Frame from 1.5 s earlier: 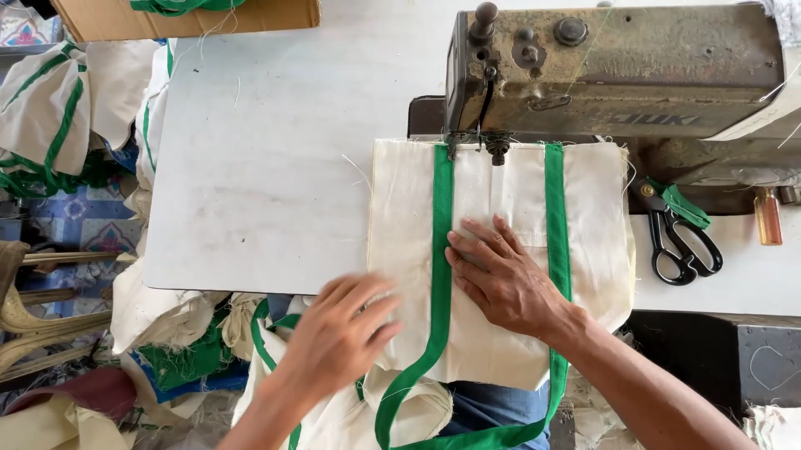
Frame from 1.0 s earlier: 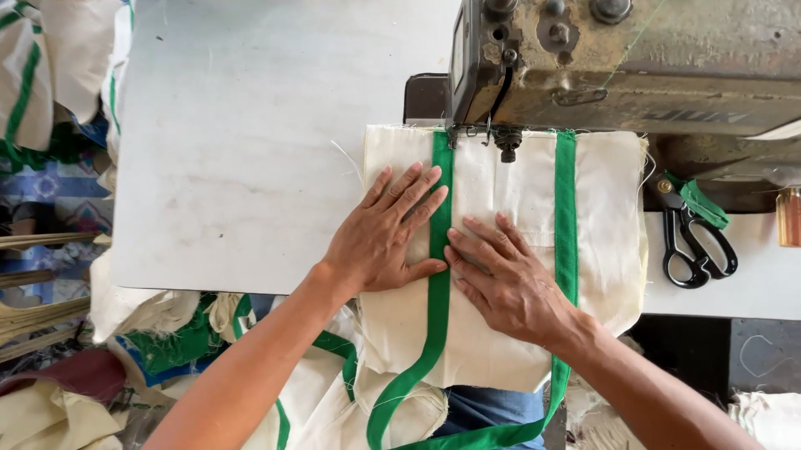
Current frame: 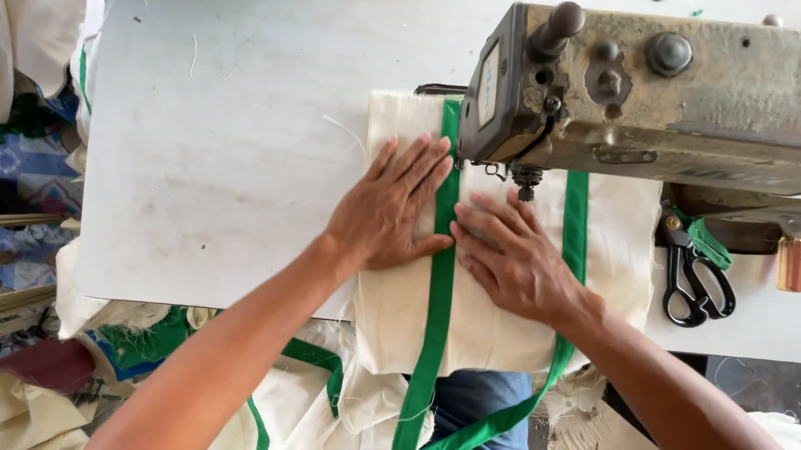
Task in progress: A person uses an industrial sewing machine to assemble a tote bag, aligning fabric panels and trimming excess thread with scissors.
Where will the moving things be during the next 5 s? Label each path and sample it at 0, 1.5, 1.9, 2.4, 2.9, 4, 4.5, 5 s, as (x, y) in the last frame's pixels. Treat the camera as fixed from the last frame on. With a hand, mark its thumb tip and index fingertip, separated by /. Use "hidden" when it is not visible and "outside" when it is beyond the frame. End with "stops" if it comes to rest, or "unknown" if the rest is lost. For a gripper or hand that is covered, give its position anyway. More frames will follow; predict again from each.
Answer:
cream tote bag with green handles: (501, 238) (493, 199) (492, 197) (486, 202) (489, 190) (515, 224) (499, 270) (378, 205)
left hand: (455, 246)/(449, 159) (441, 203)/(451, 172) (457, 236)/(450, 182) (451, 230)/(437, 181) (450, 229)/(438, 180) (461, 235)/(437, 155) (428, 295)/(424, 204) (386, 229)/(346, 130)
right hand: (460, 258)/(451, 228) (468, 214)/(459, 182) (525, 250)/(543, 215) (700, 278)/(757, 232) (703, 276)/(737, 242) unknown

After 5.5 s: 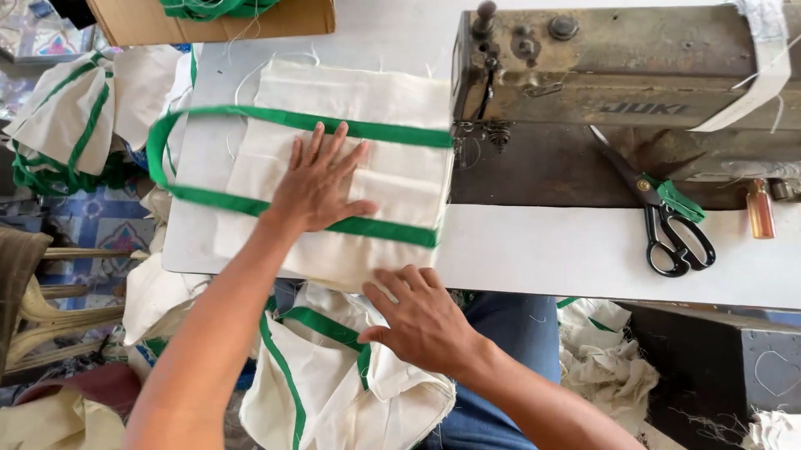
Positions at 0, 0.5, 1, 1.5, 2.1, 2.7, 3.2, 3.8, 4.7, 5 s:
cream tote bag with green handles: (344, 175) (329, 210) (335, 208) (320, 193) (319, 184) (333, 211) (287, 238) (310, 233) (358, 232) (356, 236)
left hand: (379, 210)/(365, 145) (392, 249)/(372, 177) (379, 284)/(387, 201) (331, 228)/(333, 245) (257, 204)/(272, 200) (387, 227)/(369, 181) (328, 260)/(321, 207) (361, 247)/(349, 192) (265, 168)/(256, 174) (268, 186)/(268, 178)
right hand: (359, 337)/(365, 283) (406, 180)/(424, 174) (538, 193)/(550, 210) (492, 218)/(492, 208) (394, 183)/(426, 202) (497, 222)/(501, 209) (380, 243)/(394, 176) (455, 321)/(477, 286) (417, 284)/(423, 222) (417, 286)/(423, 222)

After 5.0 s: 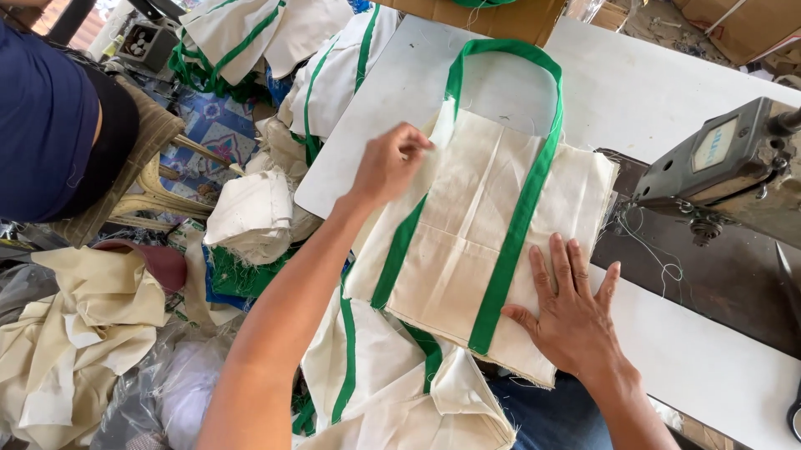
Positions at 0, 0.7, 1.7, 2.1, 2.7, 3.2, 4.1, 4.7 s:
cream tote bag with green handles: (473, 235) (473, 227) (470, 235) (470, 231) (479, 229) (482, 213) (489, 224) (478, 269)
left hand: (417, 156)/(422, 148) (398, 117)/(406, 111) (399, 145)/(408, 106) (384, 106)/(369, 73) (403, 124)/(376, 84) (384, 214)/(381, 171) (335, 235)/(323, 195) (340, 336)/(334, 322)
right hand: (508, 306)/(537, 250) (507, 305)/(534, 249) (507, 305)/(534, 248) (507, 305)/(535, 248) (510, 296)/(540, 241) (515, 280)/(546, 230) (513, 275)/(545, 224) (479, 409)/(483, 393)

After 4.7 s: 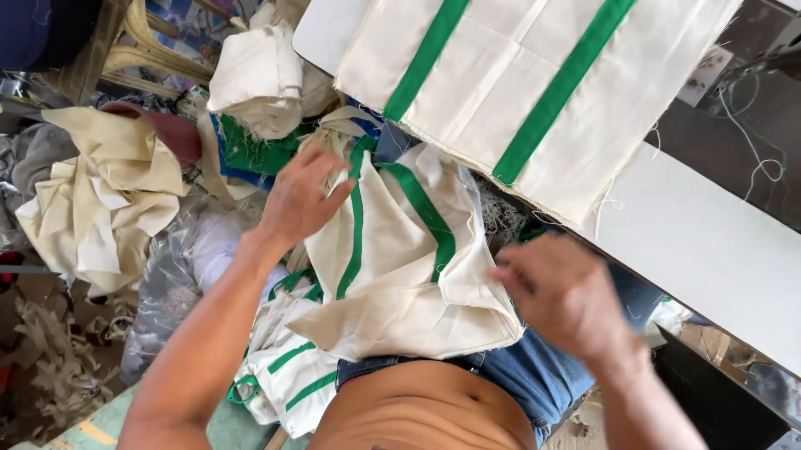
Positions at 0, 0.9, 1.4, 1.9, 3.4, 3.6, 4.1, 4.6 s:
cream tote bag with green handles and tan lining: (403, 256) (402, 238) (369, 258) (373, 255) (380, 272) (385, 271) (378, 255) outside
left hand: (355, 186)/(350, 169) (307, 209)/(310, 170) (277, 249)/(278, 230) (276, 213)/(277, 189) (300, 221)/(291, 202) (307, 243)/(342, 173) (221, 143)/(220, 109) outside
right hand: (489, 272)/(496, 257) (312, 292)/(346, 291) (426, 218)/(391, 206) (439, 284)/(453, 241) (450, 319)/(473, 336) (354, 416)/(372, 326) outside (434, 252)/(451, 250)

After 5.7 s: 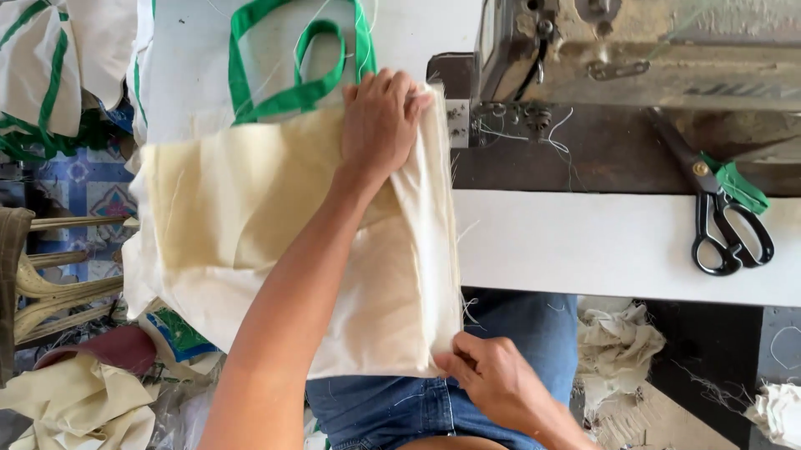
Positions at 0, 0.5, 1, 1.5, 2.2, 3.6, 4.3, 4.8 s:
cream tote bag with green handles and tan lining: (300, 238) (305, 276) (303, 274) (297, 273) (337, 262) (316, 283) (328, 289) (328, 292)
left hand: (425, 96)/(411, 100) (437, 156)/(430, 155) (445, 156)/(433, 149) (441, 157)/(432, 146) (451, 169)/(444, 162) (444, 169)/(442, 162) (443, 169)/(443, 161) (450, 167)/(441, 160)
right hand: (440, 360)/(462, 380) (460, 193)/(448, 177) (496, 146)/(498, 139) (530, 128)/(531, 129) (471, 161)/(475, 148) (464, 163)/(469, 151) (460, 172)/(469, 150) (457, 169)/(467, 149)

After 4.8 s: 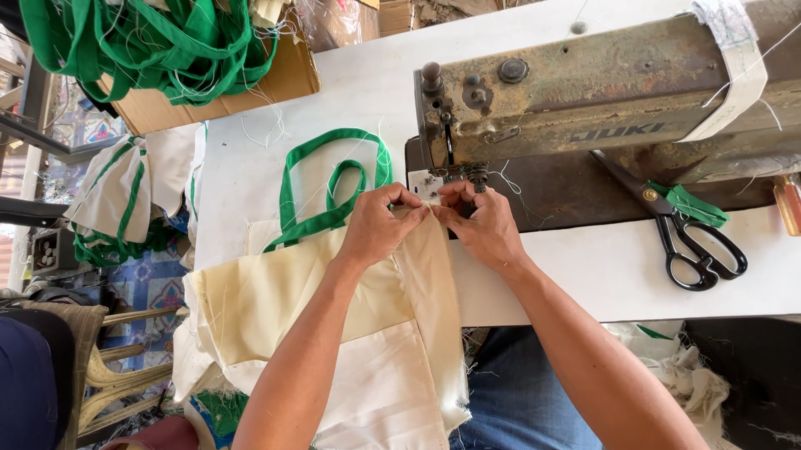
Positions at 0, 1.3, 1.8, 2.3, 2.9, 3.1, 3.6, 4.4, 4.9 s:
cream tote bag with green handles and tan lining: (338, 335) (335, 325) (332, 322) (328, 327) (330, 328) (330, 328) (330, 324) (323, 307) (315, 305)
left hand: (427, 215)/(420, 210) (433, 206)/(418, 197) (429, 205)/(414, 189) (434, 209)/(421, 193) (446, 211)/(433, 201) (447, 212)/(434, 201) (441, 207)/(433, 201) (435, 192)/(427, 192) (433, 193)/(427, 195)
right hand: (435, 216)/(440, 199) (435, 221)/(442, 196) (506, 224)/(506, 204) (434, 220)/(445, 204) (451, 213)/(451, 216) (451, 215)/(452, 217) (457, 210)/(456, 213) (451, 183)/(489, 195) (445, 199)/(461, 182)

